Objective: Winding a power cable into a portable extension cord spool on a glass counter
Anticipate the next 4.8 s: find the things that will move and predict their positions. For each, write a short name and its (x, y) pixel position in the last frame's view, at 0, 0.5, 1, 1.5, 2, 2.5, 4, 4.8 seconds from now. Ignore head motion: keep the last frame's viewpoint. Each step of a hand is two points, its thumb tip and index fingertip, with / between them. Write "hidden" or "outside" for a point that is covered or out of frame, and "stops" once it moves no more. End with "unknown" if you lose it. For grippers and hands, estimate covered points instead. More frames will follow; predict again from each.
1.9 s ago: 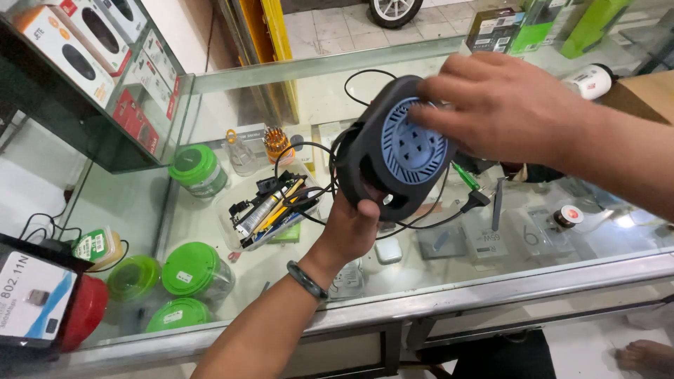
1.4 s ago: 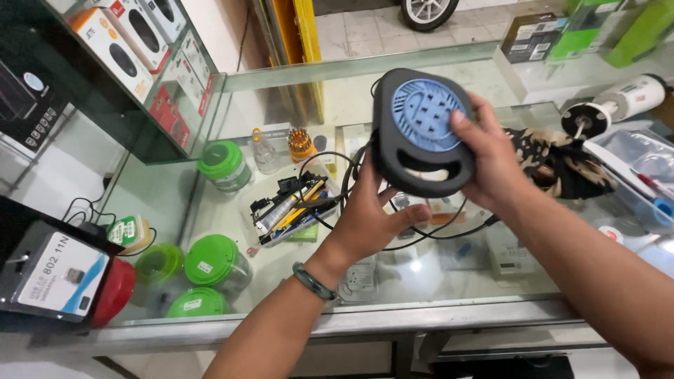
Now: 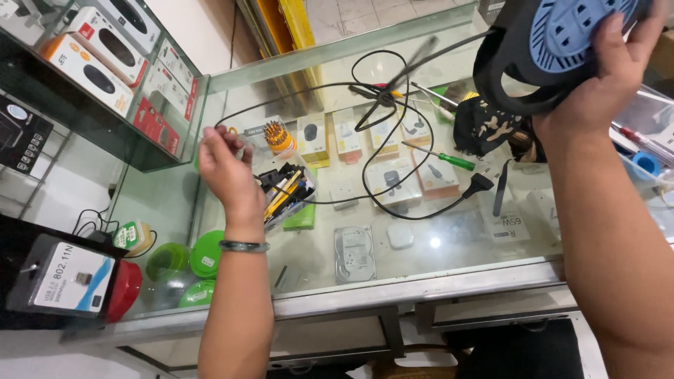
black and blue extension cord spool: (558, 40) (463, 74) (480, 67) (581, 21) (671, 23) outside (532, 58) (372, 160)
black power cable: (374, 97) (393, 184) (368, 177) (344, 115) (362, 122) (378, 118) (384, 107) (328, 270)
left hand: (206, 131)/(227, 133) (378, 185)/(385, 145) (371, 173)/(368, 154) (277, 126)/(302, 119) (300, 134)/(309, 136) (259, 145)/(261, 168) (276, 175)/(275, 143) (342, 194)/(378, 147)
right hand: (608, 20)/outside (502, 63)/(498, 39) (521, 66)/(525, 52) (624, 40)/(651, 33) outside outside (579, 55)/(607, 46) (402, 138)/(411, 112)

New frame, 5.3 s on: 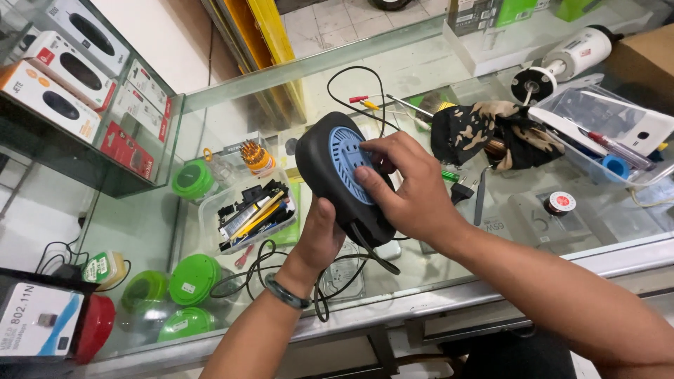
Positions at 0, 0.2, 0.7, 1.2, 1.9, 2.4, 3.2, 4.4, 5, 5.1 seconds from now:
black and blue extension cord spool: (343, 177) (344, 182) (349, 188) (360, 191) (351, 187) (353, 193) (332, 180) (328, 192) (306, 181) (309, 178)
left hand: (320, 193)/(345, 150) (306, 192)/(350, 161) (310, 192)/(368, 163) (341, 197)/(368, 158) (329, 190)/(359, 145) (309, 165)/(375, 172) (278, 173)/(340, 153) (262, 168)/(346, 161) (243, 171)/(320, 146) (251, 177)/(320, 147)
right hand: (358, 170)/(359, 145) (385, 155)/(363, 138) (375, 182)/(359, 171) (372, 175)/(382, 188) (366, 176)/(376, 175) (372, 195)/(363, 166) (323, 169)/(359, 170) (346, 193)/(319, 165) (329, 184)/(342, 168) (320, 177)/(340, 161)

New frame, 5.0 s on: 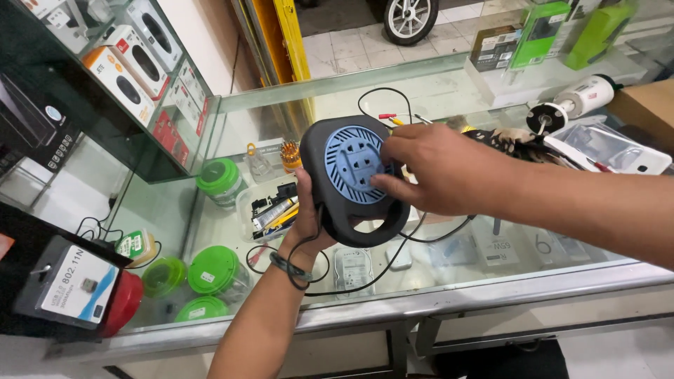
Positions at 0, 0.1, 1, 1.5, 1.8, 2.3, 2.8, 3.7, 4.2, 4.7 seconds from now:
black and blue extension cord spool: (354, 177) (356, 175) (373, 206) (345, 167) (346, 167) (354, 178) (332, 162) (298, 143) (223, 149) (185, 164)
black power cable: (326, 293) (326, 293) (326, 293) (326, 293) (326, 293) (326, 293) (326, 293) (412, 200) (439, 175) (426, 189)
left hand: (299, 163)/(366, 148) (303, 169)/(365, 149) (333, 184)/(381, 194) (305, 161)/(360, 140) (314, 170)/(360, 143) (313, 167)/(359, 156) (284, 157)/(338, 131) (330, 157)/(311, 138) (267, 144)/(200, 149) (211, 144)/(144, 176)
right hand: (379, 180)/(388, 168) (370, 173)/(386, 163) (393, 196)/(384, 196) (352, 164)/(368, 163) (353, 146)/(366, 159) (372, 176)/(366, 168) (374, 191)/(374, 182) (474, 189)/(454, 186) (606, 205)/(613, 203) (570, 207)/(562, 182)

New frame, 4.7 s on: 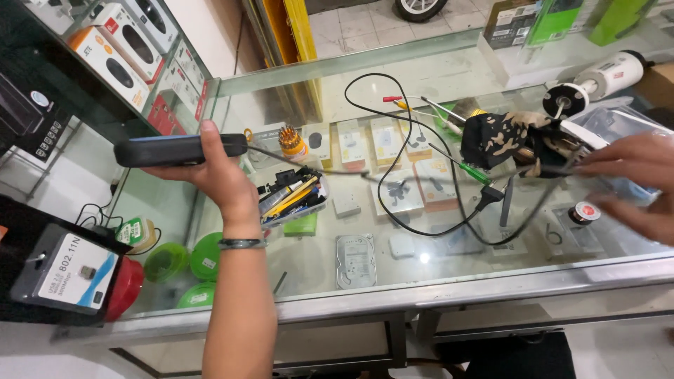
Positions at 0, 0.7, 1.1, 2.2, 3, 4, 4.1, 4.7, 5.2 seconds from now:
black and blue extension cord spool: (179, 149) (209, 139) (216, 138) outside (499, 333) (496, 23) (524, 11) (479, 43) (384, 130)
black power cable: (432, 177) (357, 220) (385, 226) (434, 154) (451, 142) (396, 260) stops
left hand: (203, 129)/(138, 162) (252, 120)/(179, 144) (231, 117)/(191, 143) (421, 115)/outside outside/(504, 345) (431, 156)/(431, 132) (478, 222)/(489, 197) (481, 240)/(443, 157) (354, 119)/(400, 103)
right hand: (586, 199)/(579, 172) (379, 214)/(347, 195) (380, 217)/(356, 209) (460, 123)/(466, 123) (475, 111)/(478, 110) (518, 70)/(512, 47) (546, 67)/(527, 38) (532, 73)/(472, 73) (428, 128)/(442, 96)

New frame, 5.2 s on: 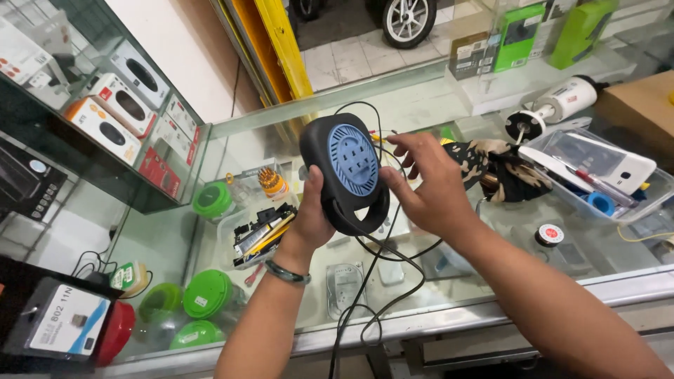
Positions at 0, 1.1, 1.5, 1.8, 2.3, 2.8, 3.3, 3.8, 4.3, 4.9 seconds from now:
black and blue extension cord spool: (344, 172) (362, 200) (357, 194) (361, 190) (369, 187) (367, 194) (364, 198) (363, 215) (369, 199) (361, 198)
left hand: (314, 165)/(357, 146) (351, 188)/(382, 175) (330, 178)/(374, 167) (371, 208)/(352, 150) (401, 250)/(347, 148) (368, 207)/(368, 163) (336, 180)/(385, 171) (339, 183)/(386, 208) (353, 189)/(367, 159) (340, 189)/(380, 174)
right hand: (381, 169)/(392, 139) (373, 193)/(379, 182) (378, 191)/(364, 190) (379, 178)/(391, 199) (381, 178)/(384, 183) (379, 197)/(370, 168) (381, 197)/(370, 176) (382, 204)/(365, 207) (383, 186)/(386, 186) (376, 200)/(364, 176)

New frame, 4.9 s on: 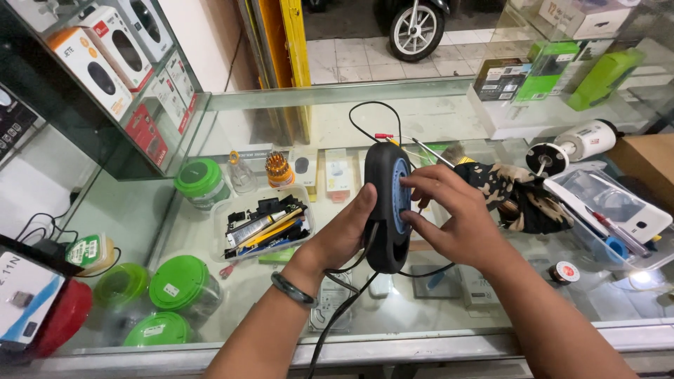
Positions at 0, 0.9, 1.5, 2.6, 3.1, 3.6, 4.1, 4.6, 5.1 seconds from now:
black and blue extension cord spool: (388, 204) (394, 201) (366, 173) (268, 150) (241, 158) (213, 159) (231, 157) (253, 151) (274, 153)
black power cable: (353, 295) (353, 295) (368, 272) (405, 228) (342, 307) (410, 217) (389, 232) (381, 273) (456, 266)
left hand: (369, 190)/(406, 181) (404, 216)/(388, 148) (398, 202)/(336, 131) (333, 164)/(206, 138) (255, 164)/(198, 143) (227, 155)/(171, 145) (231, 139)/(197, 147) (278, 168)/(220, 143) (268, 162)/(269, 137)
right hand: (404, 209)/(400, 181) (407, 192)/(400, 200) (411, 203)/(396, 209) (419, 204)/(414, 193) (355, 302)/(328, 247) (397, 210)/(391, 210) (376, 211)/(376, 220) (391, 232)/(336, 244) (511, 150)/(452, 132)

